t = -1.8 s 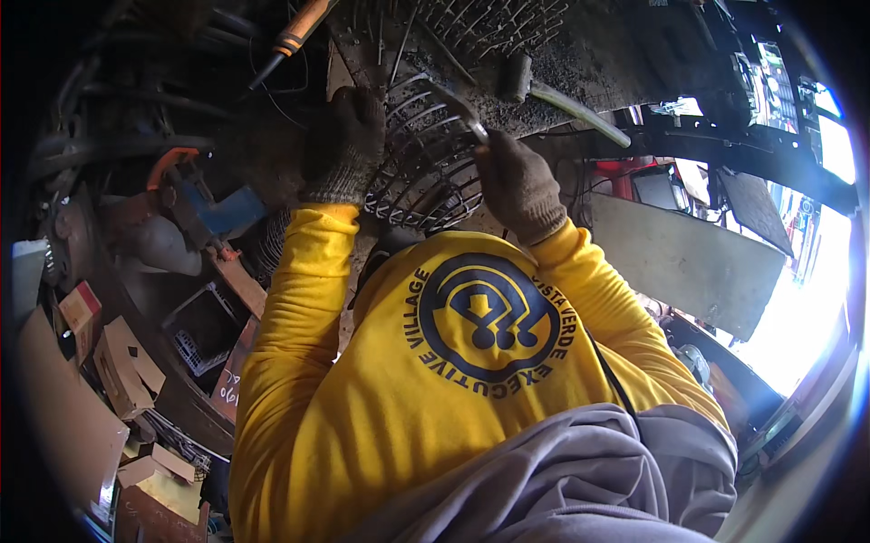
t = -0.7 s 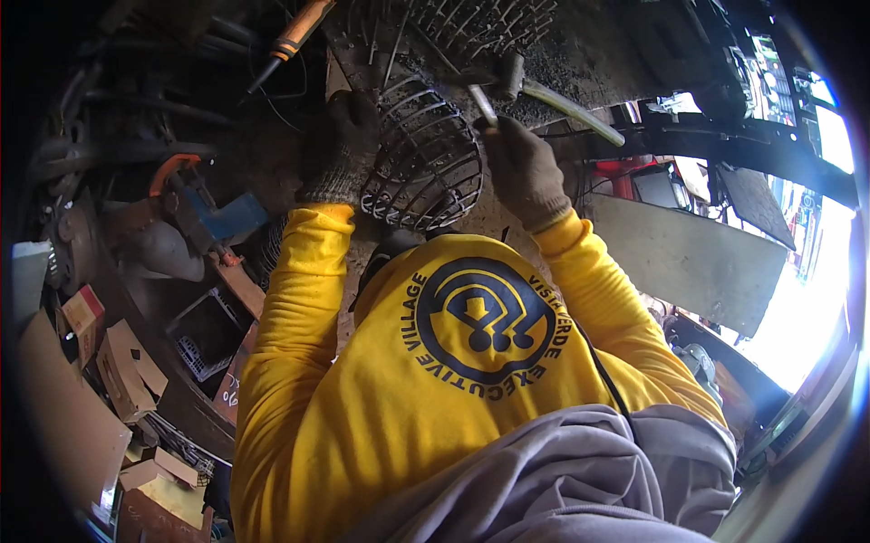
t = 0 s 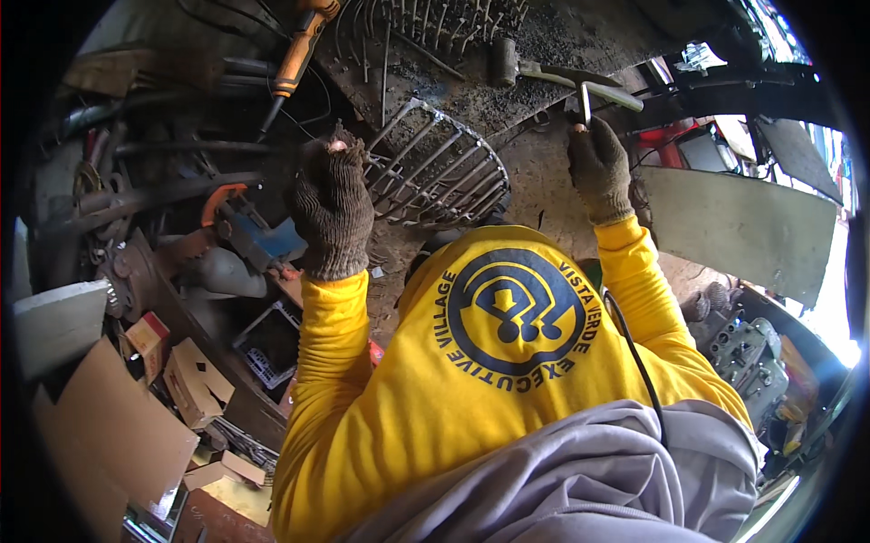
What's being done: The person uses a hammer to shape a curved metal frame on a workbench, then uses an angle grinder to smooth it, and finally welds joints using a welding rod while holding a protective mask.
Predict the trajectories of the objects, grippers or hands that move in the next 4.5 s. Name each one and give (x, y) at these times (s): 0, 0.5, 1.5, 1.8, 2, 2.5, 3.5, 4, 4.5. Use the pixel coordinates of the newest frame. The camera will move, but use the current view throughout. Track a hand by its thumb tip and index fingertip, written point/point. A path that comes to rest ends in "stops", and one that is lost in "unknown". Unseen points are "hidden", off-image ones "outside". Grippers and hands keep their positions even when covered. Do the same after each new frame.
curved metal wire cage frame: (432, 166) (432, 176) (380, 186) (375, 185) (355, 175) (377, 145) (366, 85) (368, 68) (366, 63)
slim pointed chipping hammer: (586, 111) (616, 55) (635, 62) stops
heavy hammer with yellowish handle: (557, 77) (557, 77) (571, 73) (583, 61) stops
left hand: (342, 141)/(348, 144) (327, 154)/(319, 144) (246, 167)/(234, 150) (192, 174)/(203, 171) (157, 179)/(166, 161) (171, 119)/(193, 98) (224, 20)/(230, 21) outside/(256, 0) outside
right hand: (574, 130)/(567, 127) (604, 54)/(605, 46) (561, 81)/(561, 62) (566, 69)/(575, 45) (573, 91)/(587, 66) (579, 152)/(592, 131) (556, 155)/(553, 146) (551, 155)/(548, 148) (547, 163)/(542, 154)

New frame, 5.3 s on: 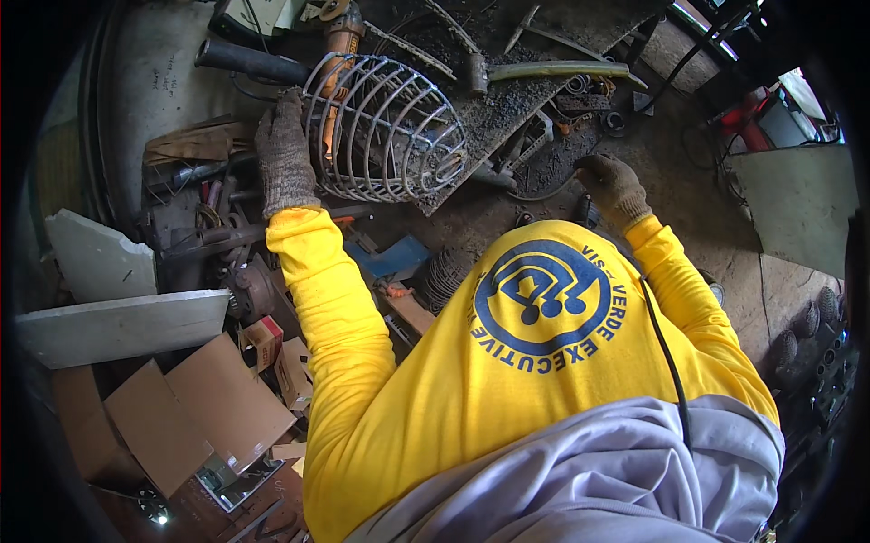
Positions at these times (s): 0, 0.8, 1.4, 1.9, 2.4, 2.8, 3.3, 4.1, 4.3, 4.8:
curved metal wire cage frame: (383, 129) (382, 130) (383, 130) (380, 141) (371, 156) (374, 161) (379, 162) (389, 156) (391, 156) (395, 144)
left hand: (288, 88)/(294, 95) (287, 95)/(293, 102) (286, 99)/(292, 102) (281, 120)/(285, 116) (274, 147)/(273, 142) (271, 158)/(278, 151) (274, 155)/(283, 148) (291, 142)/(290, 136) (293, 140)/(291, 134) (298, 121)/(299, 117)

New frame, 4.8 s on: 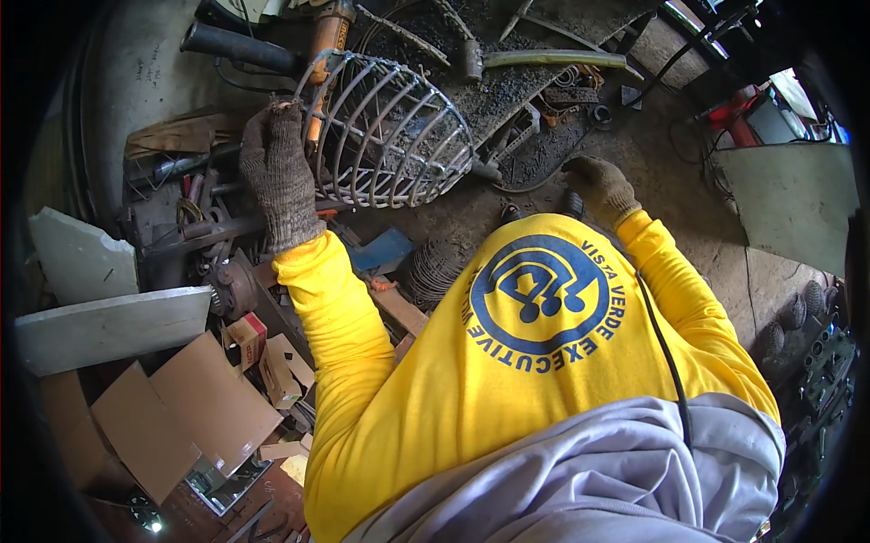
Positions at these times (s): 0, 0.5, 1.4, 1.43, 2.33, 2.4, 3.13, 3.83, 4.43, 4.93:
curved metal wire cage frame: (385, 132) (390, 121) (372, 113) (371, 114) (370, 113) (370, 113) (392, 105) stops
left hand: (284, 106)/(285, 103) (299, 83)/(294, 86) (281, 77)/(283, 86) (281, 77)/(283, 86) (280, 76)/(285, 86) (279, 77)/(284, 86) (339, 50)/(347, 37) (330, 44)/(332, 40) (446, 279)/(441, 273) (450, 252)/(450, 251)

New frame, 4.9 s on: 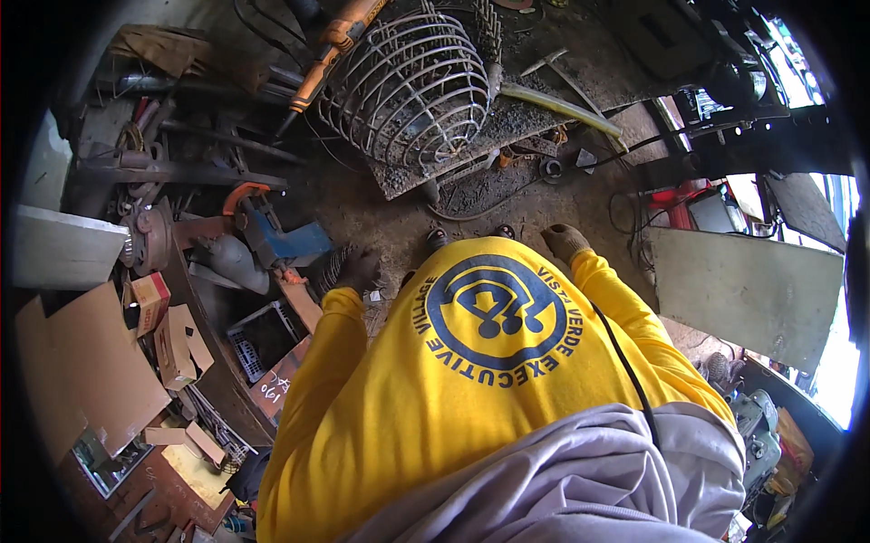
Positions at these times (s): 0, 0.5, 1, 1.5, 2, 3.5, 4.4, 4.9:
curved metal wire cage frame: (405, 90) (405, 90) (405, 90) (405, 90) (405, 90) (394, 67) (401, 83) (410, 96)
left hand: (383, 256)/(382, 256) (388, 274)/(386, 278) (387, 266)/(385, 271) (411, 287)/(405, 288) (434, 265)/(425, 267) (300, 55)/(296, 41) (288, 69)/(277, 71) (280, 72)/(289, 80)
right hand: (544, 233)/(549, 236) (552, 271)/(558, 273) (560, 250)/(563, 254) (577, 264)/(580, 269) (576, 256)/(578, 262) (566, 232)/(568, 240) (561, 236)/(563, 244) (561, 237)/(564, 242)

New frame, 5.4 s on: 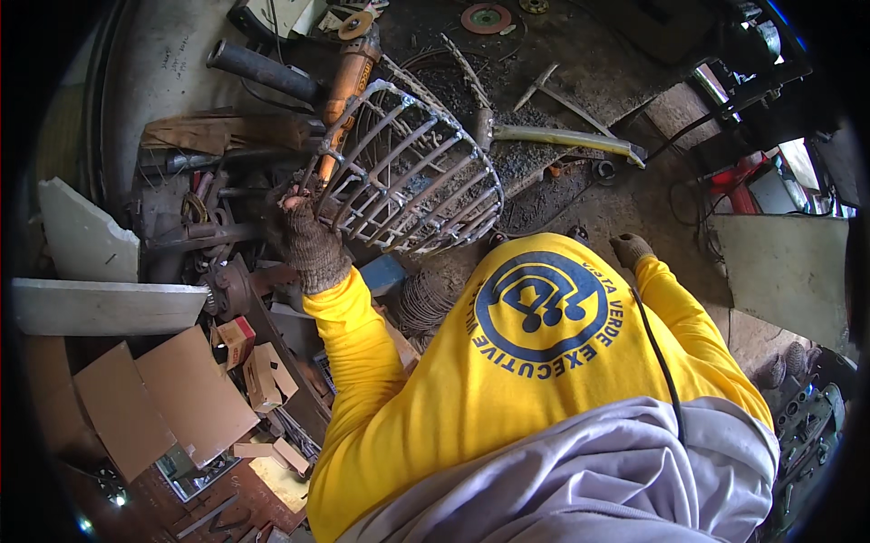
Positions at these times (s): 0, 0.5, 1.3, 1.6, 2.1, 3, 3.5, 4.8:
curved metal wire cage frame: (408, 170) (409, 178) (420, 171) (421, 174) (418, 175) (397, 182) (374, 182) (427, 154)
heavy hammer with yellowish handle: (549, 134) (549, 134) (549, 134) (549, 134) (549, 134) (549, 134) (549, 134) (572, 121)
left hand: (287, 194)/(296, 183) (285, 204)/(287, 189) (346, 195)/(313, 196) (323, 215)/(298, 209) (288, 221)/(288, 197) (284, 194)/(292, 175) (275, 188)/(283, 172) (323, 200)/(329, 196)
right hand: (612, 239)/(618, 244) (612, 238)/(617, 245) (611, 241)/(616, 243) (610, 241)/(616, 242) (606, 233)/(610, 234) (602, 229)/(607, 232) (575, 211)/(579, 207) (558, 140)/(557, 139)

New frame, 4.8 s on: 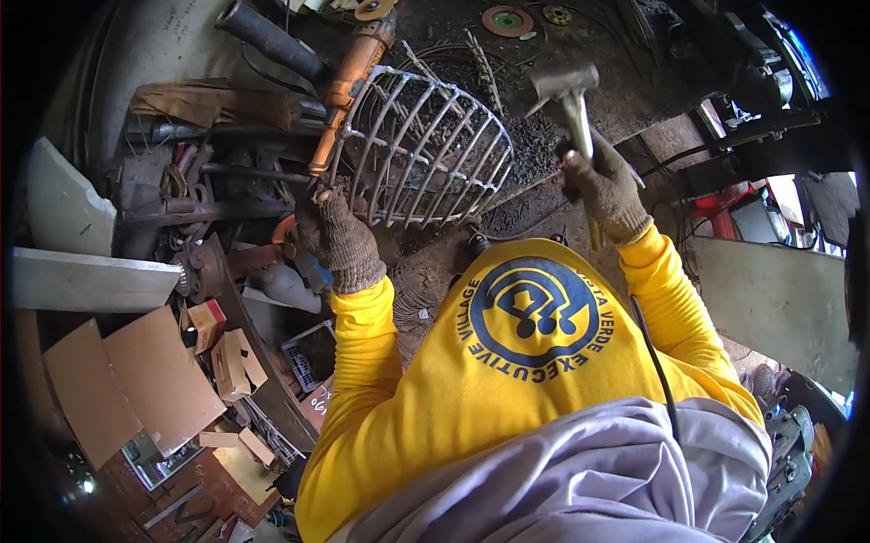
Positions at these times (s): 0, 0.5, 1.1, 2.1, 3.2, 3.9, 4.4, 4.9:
curved metal wire cage frame: (424, 149) (460, 161) (459, 164) (440, 133) (429, 118) (416, 123) (412, 106) (426, 147)
heavy hammer with yellowish handle: (580, 136) (588, 102) (529, 86) (589, 171) (595, 195) (589, 196) (561, 183) (622, 146)
left hand: (318, 187)/(323, 183) (370, 190)/(364, 179) (434, 180)/(394, 165) (447, 203)/(420, 185) (429, 184)/(403, 187) (417, 201)/(391, 196) (418, 188)/(393, 173) (390, 215)/(356, 218)
right hand: (566, 152)/(561, 151) (567, 103)/(555, 97) (497, 96)/(505, 92) (564, 217)/(568, 158) (572, 245)/(571, 196) (566, 225)/(565, 163) (546, 234)/(550, 175) (606, 162)/(597, 138)

